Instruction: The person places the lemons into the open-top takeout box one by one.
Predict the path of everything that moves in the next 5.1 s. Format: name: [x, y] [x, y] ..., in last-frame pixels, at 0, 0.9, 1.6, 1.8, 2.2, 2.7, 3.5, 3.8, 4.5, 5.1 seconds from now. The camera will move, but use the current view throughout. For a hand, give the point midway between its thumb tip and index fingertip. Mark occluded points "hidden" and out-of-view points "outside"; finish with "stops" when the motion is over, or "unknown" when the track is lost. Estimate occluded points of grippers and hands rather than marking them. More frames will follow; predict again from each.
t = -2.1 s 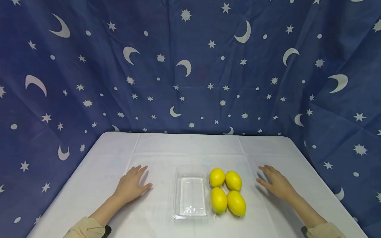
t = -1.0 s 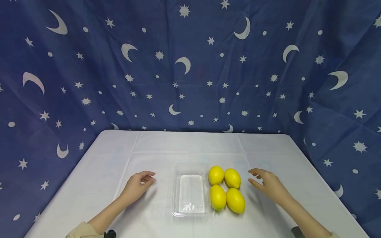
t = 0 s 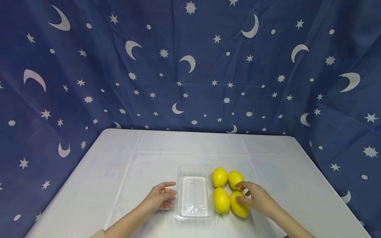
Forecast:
yellow lemon: [239, 205] [240, 206] [243, 201] [242, 196] [236, 187] [221, 179] [194, 178] [189, 179] stops
right hand: [234, 194] [234, 199] [238, 195] [237, 191] [232, 182] [218, 173] [191, 171] [185, 173] [185, 175] [189, 173]

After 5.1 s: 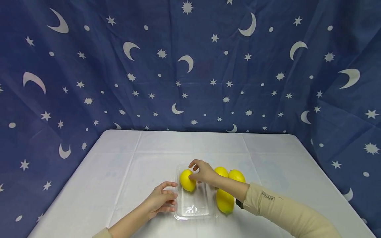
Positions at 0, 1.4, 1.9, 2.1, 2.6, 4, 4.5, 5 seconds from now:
yellow lemon: [225, 201] [225, 201] [225, 201] [225, 201] [225, 201] [225, 200] [226, 197] [227, 190]
right hand: [188, 173] [203, 177] [215, 180] [218, 181] [225, 187] [222, 194] [224, 191] [225, 184]

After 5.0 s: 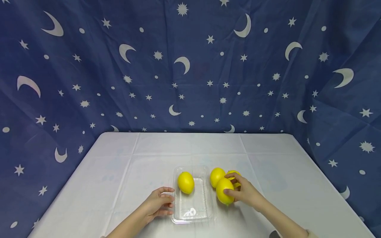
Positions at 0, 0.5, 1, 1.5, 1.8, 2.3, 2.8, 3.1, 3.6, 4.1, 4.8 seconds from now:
yellow lemon: [225, 191] [220, 185] [211, 179] [203, 178] [201, 177] [200, 181] stops
right hand: [223, 185] [218, 179] [209, 174] [200, 173] [197, 173] [195, 178] [193, 182] [194, 180] [205, 171] [218, 168] [231, 165]

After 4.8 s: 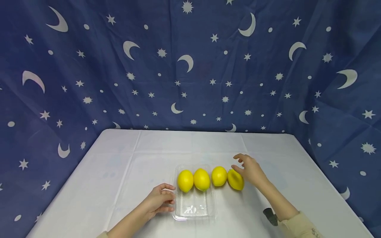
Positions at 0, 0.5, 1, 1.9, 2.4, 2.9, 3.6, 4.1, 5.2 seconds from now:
yellow lemon: [236, 179] [236, 179] [236, 179] [235, 180] [238, 178] [237, 178] [232, 181] [218, 184] [188, 199]
right hand: [232, 164] [234, 166] [234, 169] [232, 173] [234, 172] [234, 171] [228, 174] [214, 175] [183, 191]

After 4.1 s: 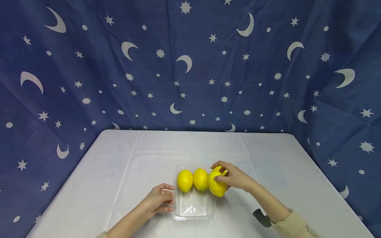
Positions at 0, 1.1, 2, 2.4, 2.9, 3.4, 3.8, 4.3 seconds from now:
yellow lemon: [217, 184] [187, 199] [186, 203] stops
right hand: [213, 175] [182, 192] [187, 187] [197, 176] [216, 157] [219, 164] [214, 169] [216, 172]

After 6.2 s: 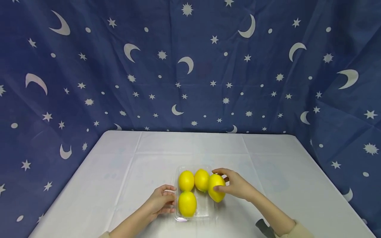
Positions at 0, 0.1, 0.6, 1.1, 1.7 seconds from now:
yellow lemon: [217, 188] [216, 189] [206, 195] [203, 198] [203, 202]
right hand: [212, 180] [211, 181] [201, 189] [198, 196] [199, 201]

